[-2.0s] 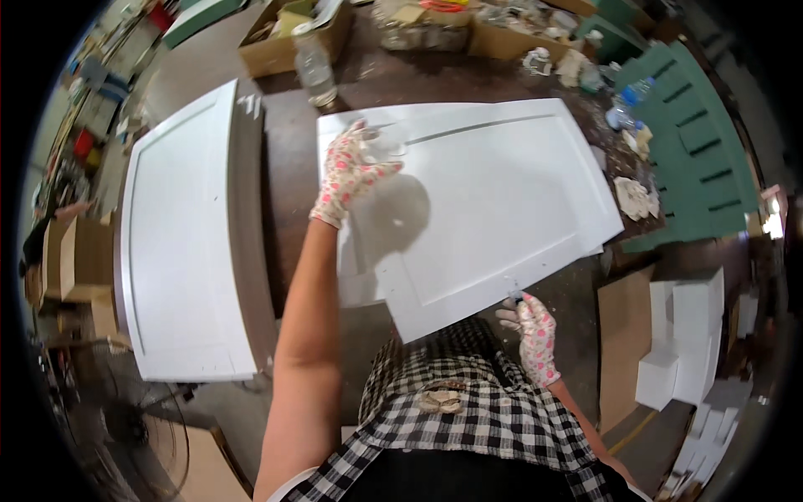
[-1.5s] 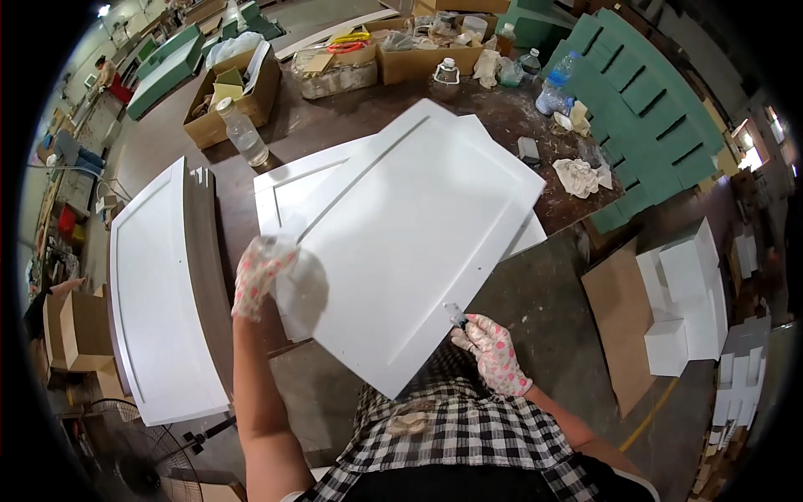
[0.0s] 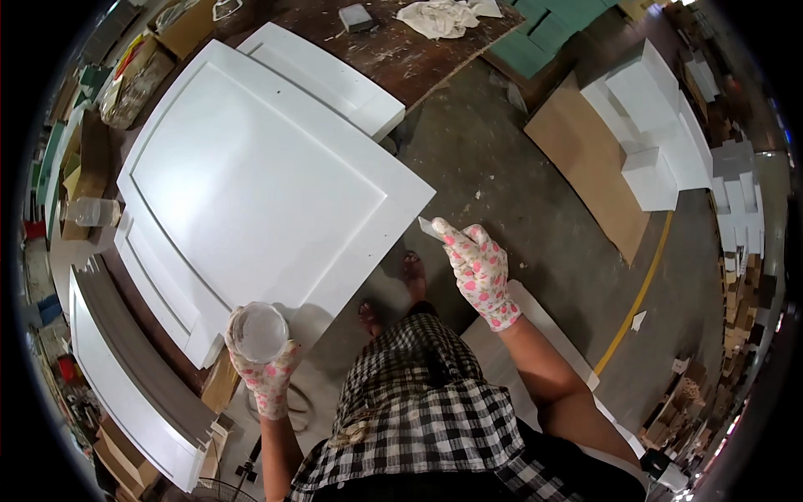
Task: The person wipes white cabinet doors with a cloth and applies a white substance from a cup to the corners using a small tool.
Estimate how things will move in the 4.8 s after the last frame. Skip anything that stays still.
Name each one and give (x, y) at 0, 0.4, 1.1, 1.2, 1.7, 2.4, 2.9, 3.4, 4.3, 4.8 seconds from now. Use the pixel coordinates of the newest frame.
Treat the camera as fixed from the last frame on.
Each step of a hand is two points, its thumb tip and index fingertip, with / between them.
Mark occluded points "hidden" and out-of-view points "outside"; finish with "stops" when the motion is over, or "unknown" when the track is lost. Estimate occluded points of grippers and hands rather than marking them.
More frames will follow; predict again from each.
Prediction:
clear cup of white paste: (260, 333) (255, 333) (253, 333) (254, 334) (255, 336) (253, 335) (234, 377) (302, 388) (308, 380) (306, 378)
small putty knife: (432, 230) (424, 231) (424, 233) (426, 228) (417, 238) (412, 244) (386, 292) (348, 334) (333, 349) (324, 380)
right hand: (449, 247)/(439, 222) (441, 247)/(432, 221) (442, 249)/(434, 222) (440, 247)/(434, 220) (435, 253)/(425, 230) (430, 261)/(422, 237) (407, 305)/(393, 286) (377, 336)/(346, 328) (360, 351)/(333, 344) (344, 379)/(327, 371)

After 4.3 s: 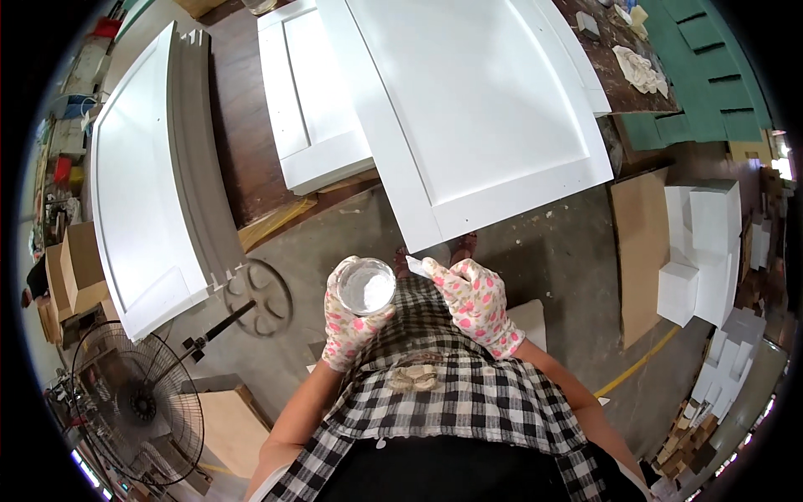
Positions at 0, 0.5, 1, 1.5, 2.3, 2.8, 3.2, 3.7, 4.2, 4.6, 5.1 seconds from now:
clear cup of white paste: (366, 286) (382, 283) (394, 265) (417, 197) outside outside outside hidden hidden hidden hidden
small putty knife: (419, 267) (410, 293) (427, 275) (529, 183) (643, 53) (633, 75) (620, 77) (619, 80) (626, 20) hidden hidden
beige cloth rag: (640, 70) (640, 70) (640, 70) (640, 70) (640, 70) (640, 70) (640, 70) (640, 70) (640, 70) (640, 70) (669, 57)
left hand: (394, 310)/(351, 259) (405, 292)/(386, 264) (417, 283)/(389, 232) (436, 224)/(406, 159) (574, 1)/outside outside outside outside outside (408, 57)/(395, 34) (421, 43)/(410, 32)
right hand: (443, 284)/(428, 262) (434, 303)/(423, 285) (461, 285)/(449, 267) (552, 203)/(539, 186) (646, 64)/(640, 58) (637, 80)/(628, 74) (626, 83)/(614, 79) (626, 87)/(614, 80) (632, 27)/(625, 21) (635, 33)/(635, 25) (683, 46)/(675, 41)

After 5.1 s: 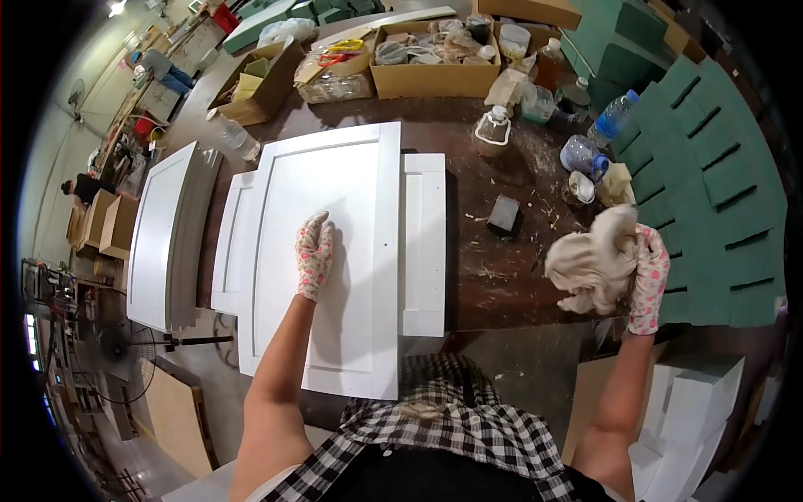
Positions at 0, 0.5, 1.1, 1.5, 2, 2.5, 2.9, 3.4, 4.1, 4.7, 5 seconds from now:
white cabinet door: (316, 248) (316, 248) (316, 248) (316, 248) (316, 248) (327, 242) (302, 225) (300, 227) (308, 237) stops
beige cloth rag: (592, 261) (432, 280) (371, 257) (412, 286) (429, 275) (498, 270) (480, 279) stops
left hand: (329, 231)/(327, 218) (379, 278)/(384, 228) (300, 266)/(294, 230) (326, 255)/(334, 249) (407, 262)/(389, 220) (416, 266)/(397, 218) (347, 290)/(355, 235) (297, 313)/(313, 278) (356, 277)/(371, 244) (363, 290)/(377, 256) (395, 281)/(380, 248)
right hand: (637, 235)/(631, 227) (413, 275)/(426, 262) (361, 271)/(361, 244) (341, 262)/(350, 241) (434, 242)/(438, 226) (541, 238)/(549, 221) (502, 252)/(514, 221) (491, 256)/(495, 232) (504, 253)/(508, 241) (568, 248)/(570, 245) (489, 229)/(486, 223)

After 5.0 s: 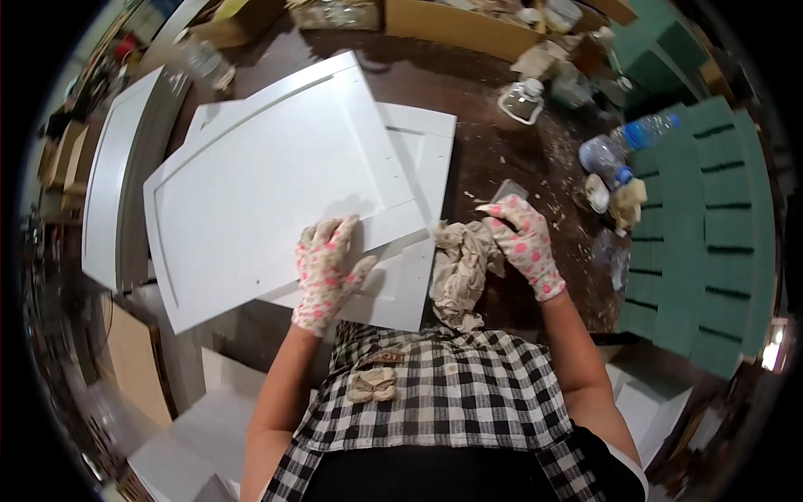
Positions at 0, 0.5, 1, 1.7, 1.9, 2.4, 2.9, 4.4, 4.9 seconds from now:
small scraper blade: (481, 208) (402, 196) (401, 202) (404, 199) (403, 193) (400, 191) (400, 199) (426, 213) (424, 213)
right hand: (487, 218)/(484, 210) (422, 202)/(409, 192) (425, 208)/(405, 198) (426, 204)/(411, 195) (425, 199)/(410, 189) (423, 196)/(406, 186) (420, 203)/(407, 197) (440, 227)/(437, 217) (440, 223)/(431, 212)

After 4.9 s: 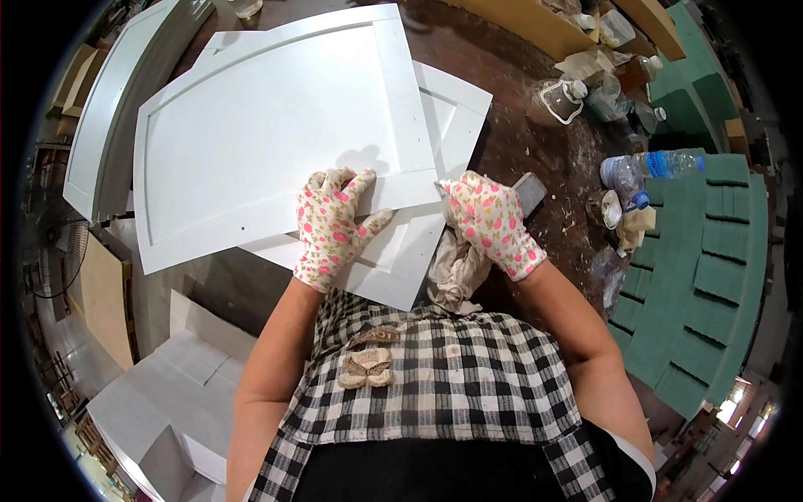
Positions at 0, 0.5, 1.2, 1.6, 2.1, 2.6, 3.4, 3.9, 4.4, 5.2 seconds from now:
white cabinet door: (276, 134) (276, 134) (276, 134) (276, 134) (276, 134) (276, 134) (276, 134) (276, 134) (277, 139) (260, 82)
beige cloth rag: (458, 269) (458, 269) (458, 269) (458, 269) (470, 259) (481, 234) (440, 254) (178, 245) (370, 295) (509, 216)
small scraper blade: (439, 184) (432, 167) (417, 161) (509, 211) hidden hidden hidden hidden hidden hidden
left hand: (381, 214)/(367, 174) (385, 213)/(368, 175) (379, 213)/(365, 175) (377, 213)/(362, 175) (382, 214)/(368, 175) (390, 218)/(379, 178) (171, 196)/(162, 181) (146, 204)/(152, 204) (157, 151)/(170, 148) (65, 143)/(82, 126)
right hand: (454, 199)/(447, 185) (448, 182)/(440, 170) (432, 176)/(425, 167) (515, 223)/(511, 214) (461, 242)/(462, 227) (473, 231)/(466, 225) (472, 233)/(450, 217) (184, 282)/(168, 278) (387, 256)/(381, 254) (536, 126)/(538, 109)

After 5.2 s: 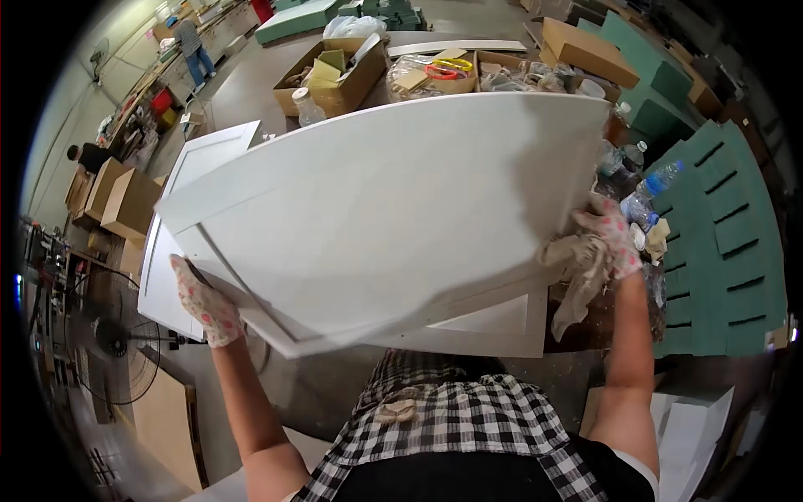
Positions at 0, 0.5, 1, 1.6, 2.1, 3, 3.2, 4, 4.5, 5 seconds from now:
white cabinet door: (395, 220) (407, 265) (413, 265) stops
beige cloth rag: (580, 274) (576, 301) (573, 323) (564, 288) (502, 292) (416, 259) (422, 256) (428, 234) stops
small scraper blade: hidden hidden hidden hidden hidden hidden (615, 279) (514, 210) (513, 227) (513, 218)
left hand: (176, 260)/(190, 246) (198, 242)/(214, 227) (269, 263)/(266, 236) (291, 250)/(276, 235) (300, 246)/(283, 219) (412, 237)/(406, 215) (419, 235)/(414, 212) (434, 214)/(423, 190) (430, 211)/(421, 184) (432, 208)/(424, 182)
right hand: (579, 215)/(574, 200) (576, 278)/(579, 256) (574, 290)/(577, 265) (539, 265)/(544, 259) (483, 280)/(474, 264) (614, 286)/(614, 282) (615, 281)/(620, 275) (526, 216)/(523, 212) (526, 230)/(520, 227) (526, 227)/(523, 225)

